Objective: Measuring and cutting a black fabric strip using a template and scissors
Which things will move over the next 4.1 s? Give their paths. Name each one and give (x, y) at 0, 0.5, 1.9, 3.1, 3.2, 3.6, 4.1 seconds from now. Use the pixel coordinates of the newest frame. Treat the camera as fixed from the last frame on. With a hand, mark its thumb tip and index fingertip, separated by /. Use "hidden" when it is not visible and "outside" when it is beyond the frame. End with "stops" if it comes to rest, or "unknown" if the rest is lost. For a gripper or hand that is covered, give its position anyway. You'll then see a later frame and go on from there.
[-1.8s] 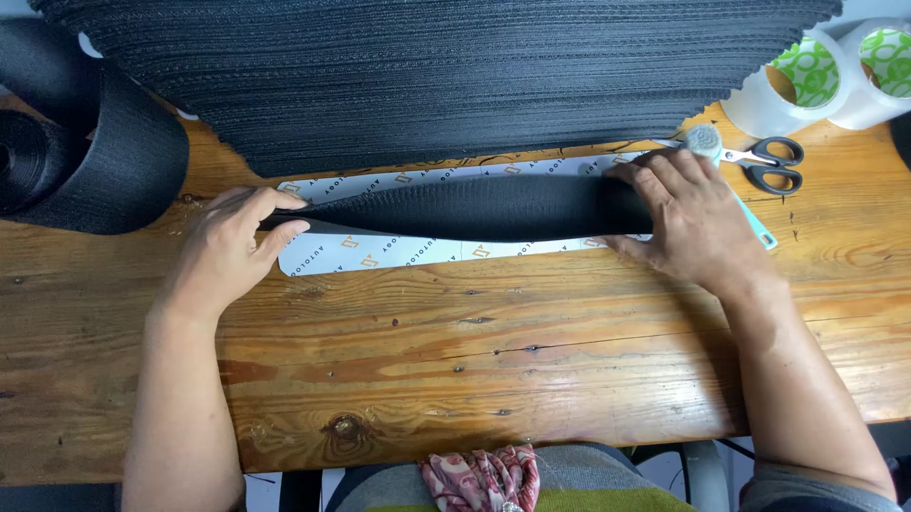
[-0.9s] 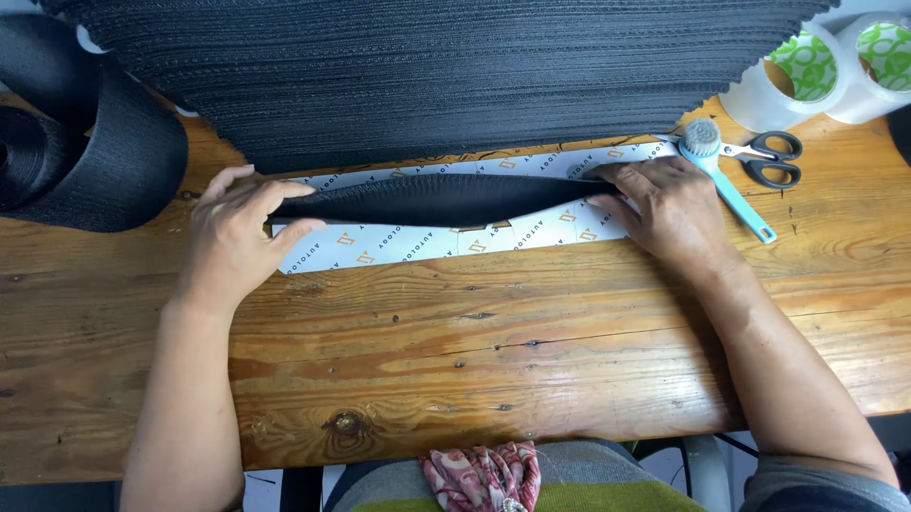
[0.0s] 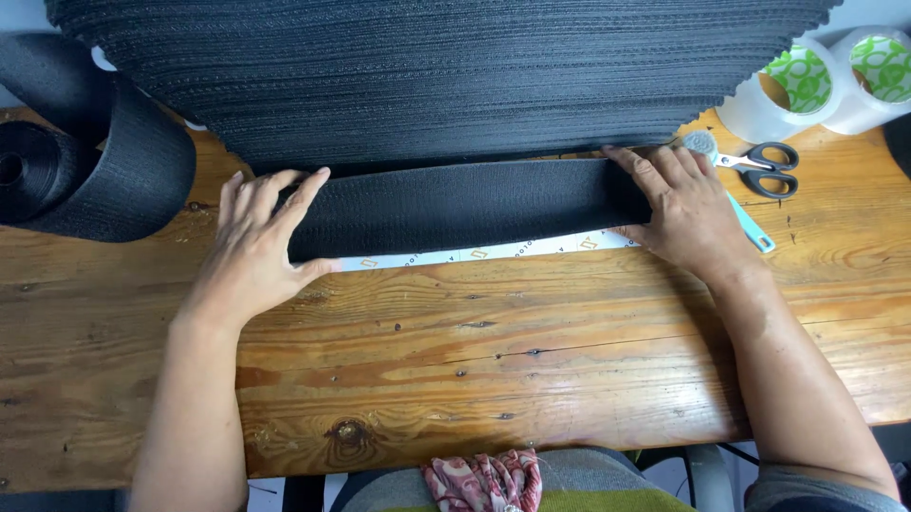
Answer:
left hand: (333, 263)/(323, 172) (328, 258)/(309, 166) (332, 277)/(308, 168) (334, 263)/(323, 176) (328, 259)/(316, 173) (325, 243)/(313, 182) (309, 227)/(294, 189)
right hand: (618, 232)/(613, 146) (610, 237)/(612, 140) (604, 238)/(612, 147) (648, 177)/(678, 140) (646, 178)/(677, 142) (648, 174)/(674, 138) (648, 201)/(660, 142)

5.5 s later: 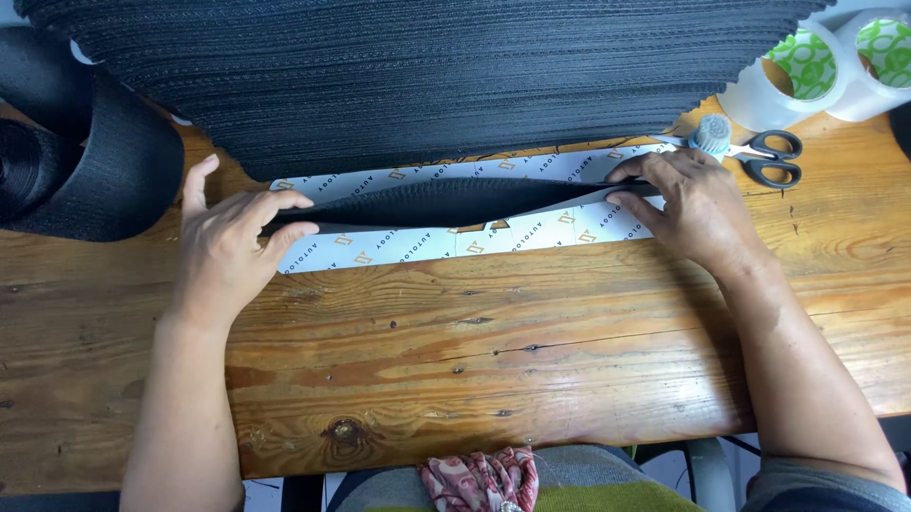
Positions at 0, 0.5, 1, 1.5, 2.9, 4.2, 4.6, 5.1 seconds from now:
left hand: (317, 222)/(302, 204) (313, 260)/(301, 173) (307, 210)/(301, 217) (333, 231)/(333, 203) (356, 227)/(346, 195) (335, 279)/(327, 186) (321, 263)/(315, 181) (326, 232)/(322, 200)
right hand: (614, 196)/(622, 179) (613, 227)/(612, 147) (625, 187)/(641, 175) (635, 184)/(633, 175) (592, 213)/(607, 180) (613, 250)/(609, 180) (612, 241)/(611, 182) (600, 244)/(610, 142)

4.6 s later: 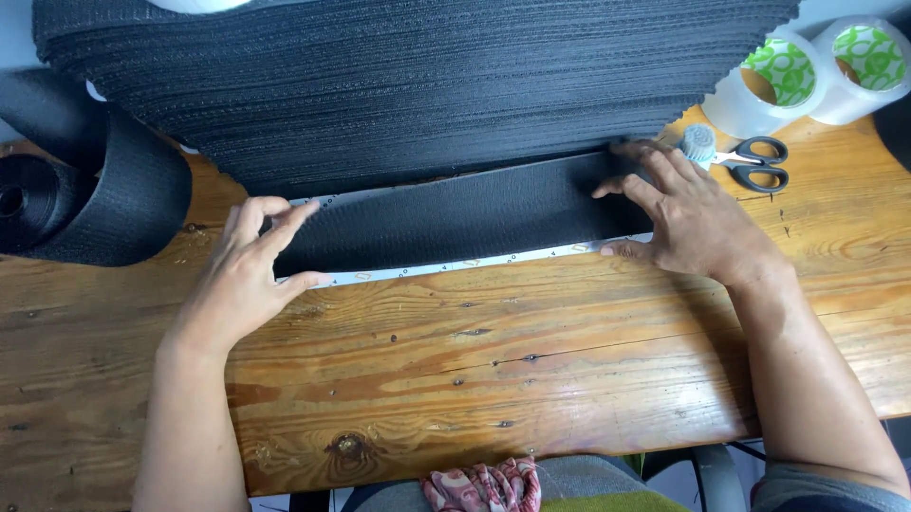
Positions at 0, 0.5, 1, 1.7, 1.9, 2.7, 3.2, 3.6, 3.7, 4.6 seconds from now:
black fabric strip: (464, 218) (467, 224) (459, 215) (456, 228) (453, 233) (456, 217) (478, 226) stops
left hand: (322, 280)/(315, 201) (326, 250)/(322, 219) (322, 239)/(324, 216) (316, 253)/(317, 220) (313, 264)/(316, 233) (323, 244)/(308, 232) (305, 303)/(292, 204) (251, 235)/(243, 207) (255, 235)/(245, 204) (239, 208)/(247, 196)
right hand: (605, 250)/(601, 193) (593, 254)/(596, 155) (589, 237)/(591, 183) (600, 227)/(610, 201) (597, 234)/(603, 208) (599, 205)/(620, 196) (638, 251)/(632, 154) (741, 147)/(720, 148) (699, 157)/(690, 158) (715, 130)/(690, 136)

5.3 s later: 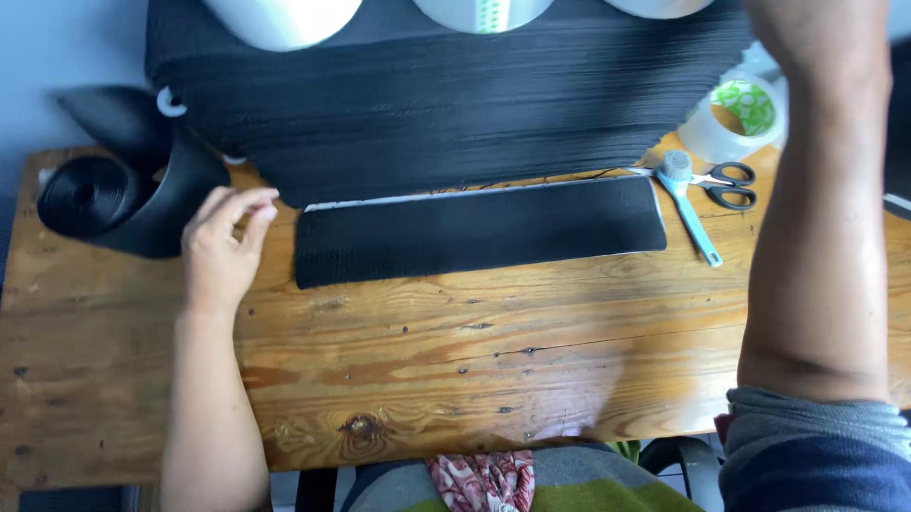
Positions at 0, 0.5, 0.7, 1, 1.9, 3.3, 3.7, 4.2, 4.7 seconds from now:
plastic-wrapped white roll: (659, 6) (659, 6) (704, 50) (761, 104) (637, 363) (662, 383) stops
clear tape roll with green core: (484, 11) (484, 11) (484, 11) (484, 11) (484, 11) (454, 179) (397, 357) (393, 369) (452, 386)
left hand: (275, 209)/(278, 196) (296, 221)/(299, 207) (292, 220)/(297, 204) (290, 219)/(294, 206) (286, 213)/(295, 203) (425, 268)/(419, 231) (363, 404)/(369, 397) (379, 406)/(371, 401) (432, 418)/(429, 411)

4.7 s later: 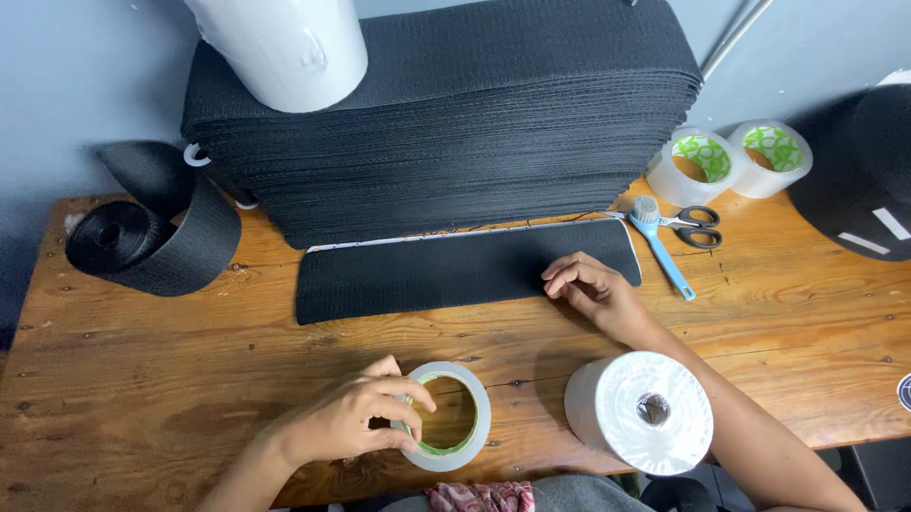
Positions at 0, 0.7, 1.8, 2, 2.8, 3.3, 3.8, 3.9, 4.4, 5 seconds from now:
black fabric strip: (468, 267) (468, 267) (463, 264) (463, 266) (463, 269) (453, 242) (446, 210) (458, 201) (444, 70) (443, 38)
white label roll with cardboard core: (283, 47) (278, 28) (291, 359) (313, 373) stops
left hand: (418, 443)/(416, 438) (321, 67)/outside (306, 422)/(235, 376) (293, 439)/(259, 385) (318, 319)/(318, 285) (256, 261)/(262, 259) (189, 197)/(185, 205) (168, 201)/(172, 213) (133, 96)/(141, 103) (191, 82)/(203, 75)
right hand: (563, 285)/(551, 295) (569, 269)/(556, 258) (561, 277)/(549, 266) (557, 282)/(546, 268) (582, 287)/(578, 268) (637, 231)/(643, 218) (707, 170)/(719, 174) (731, 177)/(736, 173) (752, 71)/(743, 75) (705, 38)/(694, 38)

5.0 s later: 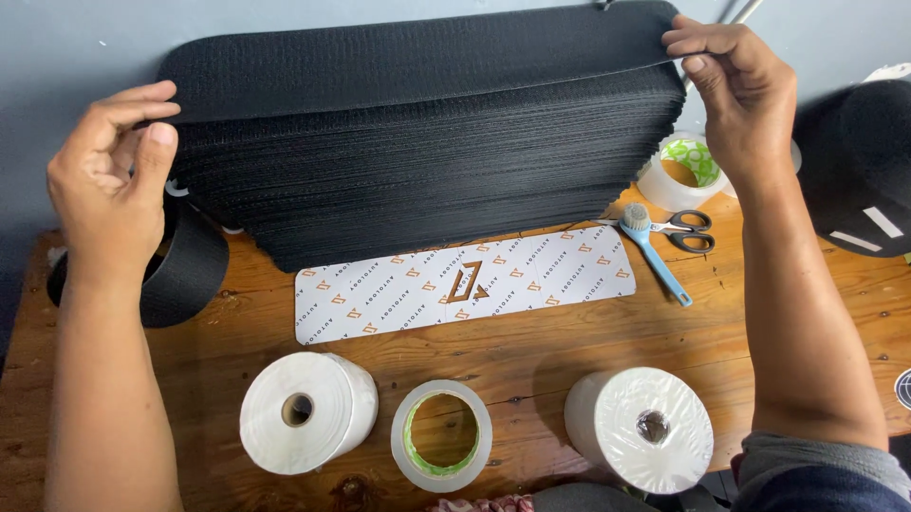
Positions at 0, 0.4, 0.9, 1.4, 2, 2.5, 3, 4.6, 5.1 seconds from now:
plastic-wrapped white roll: (639, 427) (639, 427) (639, 427) (639, 427) (639, 427) (639, 427) (629, 416) hidden (592, 48)
left hand: (162, 122)/(174, 113) (174, 137)/(181, 109) (170, 137)/(175, 98) (180, 140)/(193, 106) (185, 143)/(182, 99) (173, 180)/(145, 134) (216, 330)/(221, 323) (206, 313)/(212, 307) (230, 437)/(251, 314)
right hand: (689, 52)/(678, 52) (686, 76)/(677, 61) (704, 83)/(672, 56) (689, 71)/(660, 48) (678, 90)/(652, 54) (687, 487)/(625, 399) (647, 490)/(633, 409) unknown

